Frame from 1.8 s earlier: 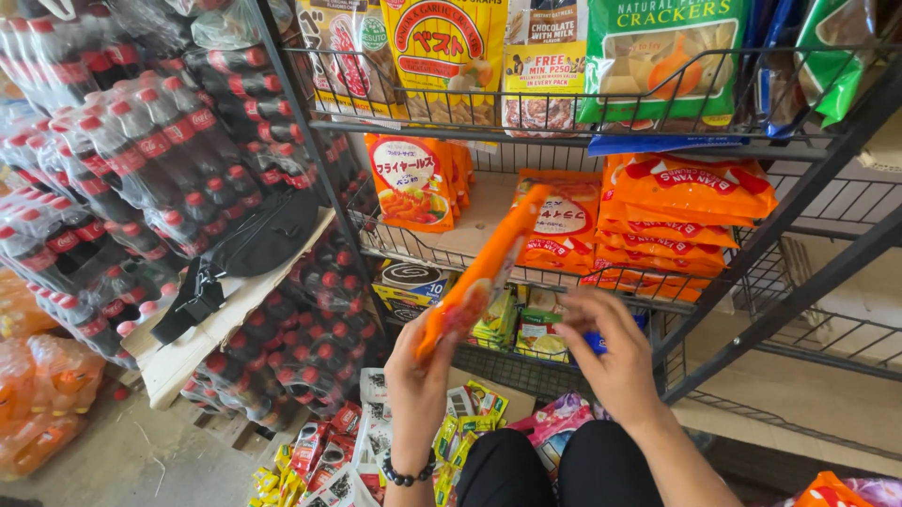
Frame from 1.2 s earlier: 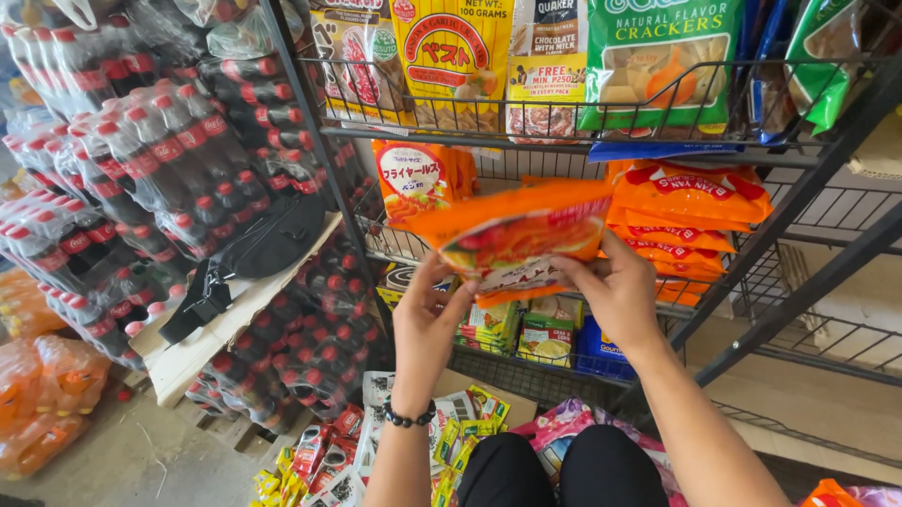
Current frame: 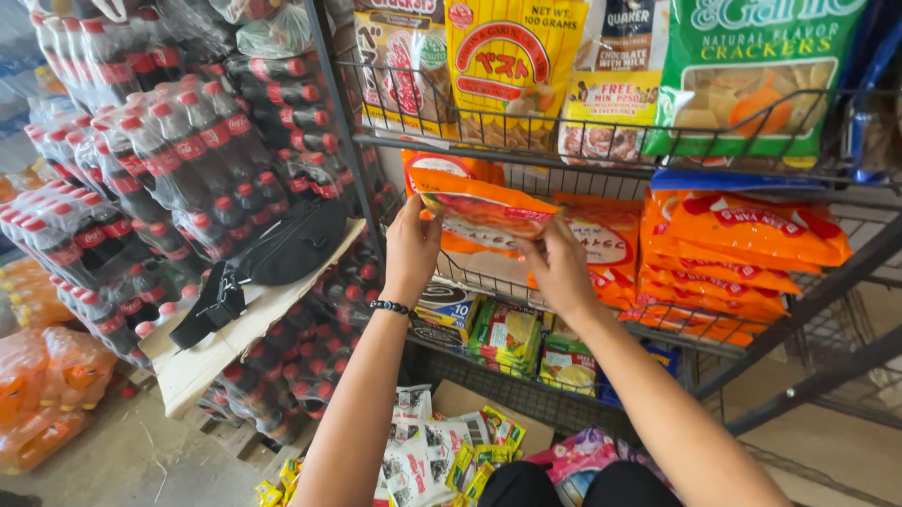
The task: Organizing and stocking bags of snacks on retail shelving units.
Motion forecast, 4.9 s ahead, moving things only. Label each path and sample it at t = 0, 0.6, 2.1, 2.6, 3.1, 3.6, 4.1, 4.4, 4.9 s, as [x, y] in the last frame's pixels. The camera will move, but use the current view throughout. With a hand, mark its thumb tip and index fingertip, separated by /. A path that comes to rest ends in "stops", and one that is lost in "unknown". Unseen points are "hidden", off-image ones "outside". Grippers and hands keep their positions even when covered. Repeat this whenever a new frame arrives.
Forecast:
orange bread crumb bag: [482, 215] [442, 209] [428, 198] [429, 197] [433, 199] [444, 211] stops
orange bread crumb bag: [599, 242] [599, 242] [599, 242] [599, 242] [599, 242] [599, 242] [599, 242] [591, 246] [576, 278]
left hand: [438, 216]/[429, 200] [407, 213]/[399, 194] [438, 208]/[374, 173] [461, 197]/[387, 166] [459, 202]/[395, 171] [536, 259]/[529, 246] [599, 343]/[591, 328] [609, 431]/[611, 422] [570, 390]/[571, 374]
right hand: [519, 240]/[526, 236] [473, 229]/[478, 221] [465, 227]/[475, 198] [464, 234]/[479, 187] [474, 248]/[483, 206] [616, 340]/[615, 328] [593, 297]/[599, 293] [607, 294]/[606, 281] [589, 342]/[595, 337]

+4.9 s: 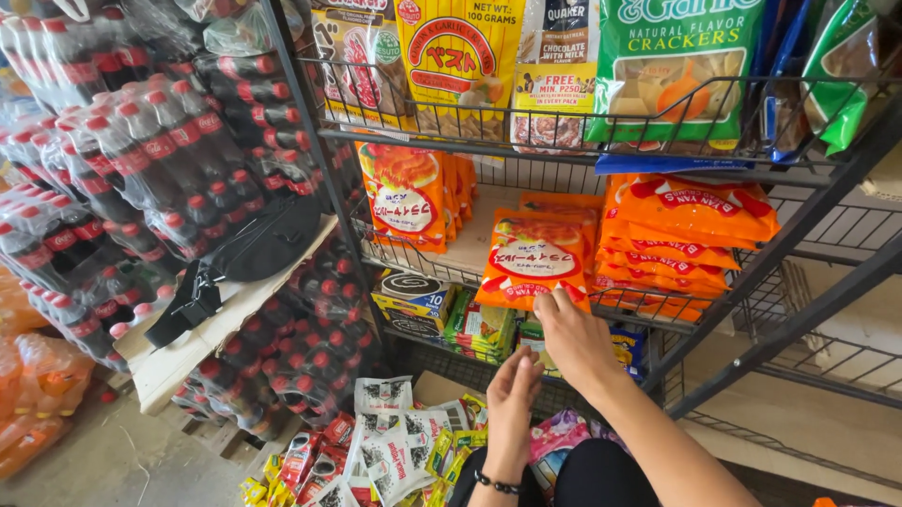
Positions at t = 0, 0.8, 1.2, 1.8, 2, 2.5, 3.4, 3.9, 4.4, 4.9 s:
orange bread crumb bag: [536, 259] [540, 255] [534, 273] [497, 340] [478, 347] [522, 383] [527, 336] [488, 231] [427, 205] [403, 201]
left hand: [526, 361]/[529, 348] [520, 315]/[526, 311] [508, 338]/[513, 329] [464, 385]/[454, 371] [439, 386]/[437, 372] [504, 390]/[507, 354] [480, 356]/[467, 347] [442, 247]/[422, 221] [396, 210]/[380, 192] [373, 195]/[361, 187]
right hand: [540, 315]/[546, 310] [546, 358]/[549, 350] [569, 347]/[566, 334] [542, 372]/[541, 352] [551, 370]/[560, 342] [557, 393]/[558, 360] [570, 364]/[567, 351] [532, 268]/[536, 262] [468, 234]/[466, 225] [434, 219]/[433, 220]

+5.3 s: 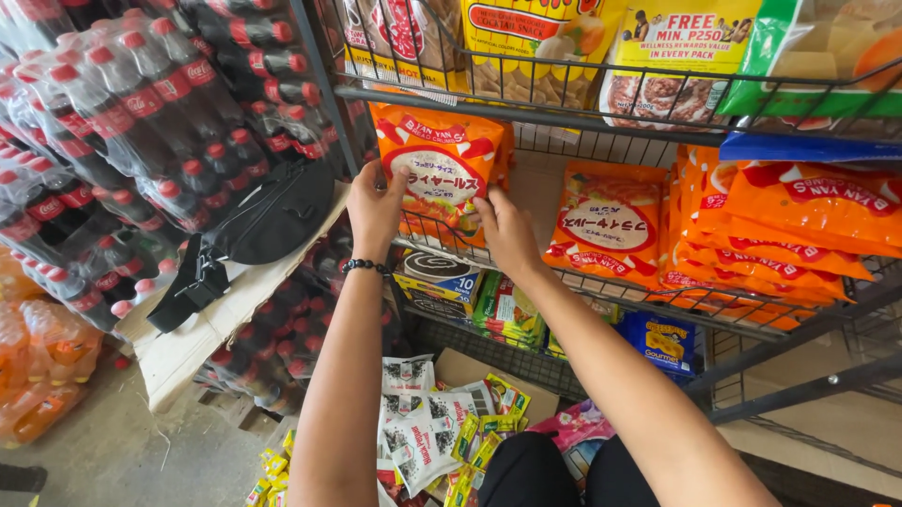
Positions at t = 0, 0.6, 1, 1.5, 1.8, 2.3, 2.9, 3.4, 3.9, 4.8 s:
orange bread crumb bag: [438, 175] [423, 170] [425, 164] [423, 164] [424, 164] [431, 174] stops
orange bread crumb bag: [610, 223] [610, 223] [610, 223] [610, 223] [610, 223] [610, 223] [610, 223] [610, 223] [616, 219] [581, 271]
left hand: [407, 169]/[388, 163] [443, 179]/[362, 147] [449, 193]/[360, 148] [452, 186]/[364, 147] [451, 189]/[364, 149] [465, 208]/[396, 177] [601, 327]/[577, 290] [571, 270]/[560, 250] [571, 257]/[560, 256] [519, 313]/[516, 326]
right hand: [475, 200]/[475, 199] [467, 196]/[467, 191] [446, 217]/[439, 212] [433, 224]/[417, 214] [437, 223]/[428, 228] [526, 284]/[532, 286] [632, 327]/[626, 334] [689, 312]/[679, 297] [625, 264]/[619, 264] [603, 344]/[605, 338]

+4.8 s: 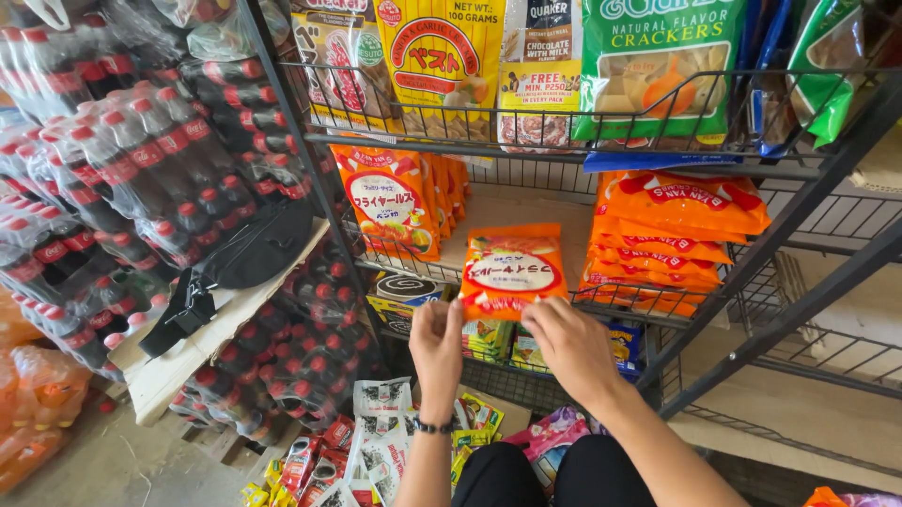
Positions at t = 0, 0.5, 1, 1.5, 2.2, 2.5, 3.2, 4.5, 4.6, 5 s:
orange bread crumb bag: [513, 272] [522, 329] [534, 362] [533, 392] [538, 391] [537, 390] [472, 242] [380, 196] [374, 199] [375, 206]
left hand: [455, 305]/[454, 318] [489, 374]/[481, 355] [499, 398]/[507, 387] [512, 433]/[510, 409] [515, 433]/[511, 410] [515, 430]/[507, 406] [439, 258]/[424, 234] [343, 210]/[335, 207] [343, 212]/[335, 210] [352, 207]/[329, 188]
right hand: [525, 327]/[527, 322] [559, 414]/[561, 404] [606, 386]/[590, 367] [571, 428]/[568, 387] [576, 428]/[573, 389] [575, 424]/[572, 389] [528, 282]/[533, 254] [409, 229]/[415, 226] stops

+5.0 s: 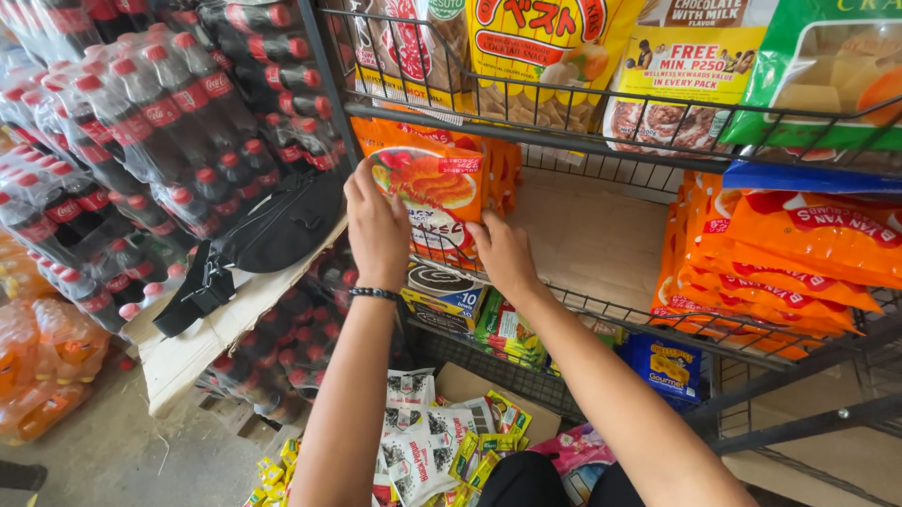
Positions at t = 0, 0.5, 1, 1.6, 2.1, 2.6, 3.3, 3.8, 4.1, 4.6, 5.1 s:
orange bread crumb bag: [427, 200] [423, 199] [422, 191] [445, 209] stops
orange bread crumb bag: [817, 231] [817, 231] [817, 231] [817, 231] [825, 228] [786, 224] [700, 296] [655, 324] [649, 356] [620, 455] [657, 463]
left hand: [400, 200]/[374, 176] [442, 191]/[389, 148] [446, 207]/[391, 161] [710, 318]/[707, 302] [773, 268]/[746, 227] [749, 237]/[733, 223] [673, 367]/[665, 322] [623, 404]/[617, 359] [596, 420]/[595, 374] [609, 492]/[612, 456] [640, 464]/[606, 391]
right hand: [468, 224]/[472, 225] [468, 226]/[476, 226] [499, 254]/[503, 226] [880, 296]/[898, 277] [859, 274]/[883, 259] [843, 305]/[851, 295] [792, 371]/[776, 335] [725, 405]/[716, 365] [727, 414]/[717, 378] [739, 482]/[762, 417] [692, 489]/[682, 456]

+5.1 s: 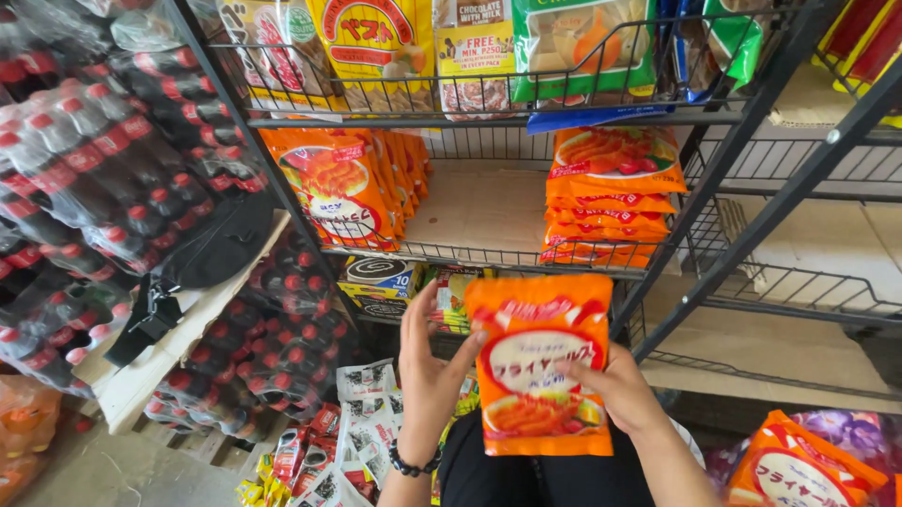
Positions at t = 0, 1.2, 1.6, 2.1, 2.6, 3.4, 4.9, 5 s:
orange bread crumb bag: [543, 365] [544, 391] [528, 400] [517, 384] [501, 259] [473, 195] [458, 155] [456, 151]
left hand: [489, 340]/[452, 290] [498, 352]/[500, 331] [458, 346]/[471, 341] [475, 362]/[472, 347] [463, 291]/[448, 275] [432, 217]/[419, 199] [427, 155]/[416, 145] [429, 156]/[418, 142]
right hand: [558, 370]/[552, 350] [591, 328]/[582, 319] [570, 343]/[563, 328] [558, 399]/[554, 372] [555, 287]/[559, 263] [514, 217]/[522, 205] [486, 149]/[496, 144] [485, 146]/[494, 144]

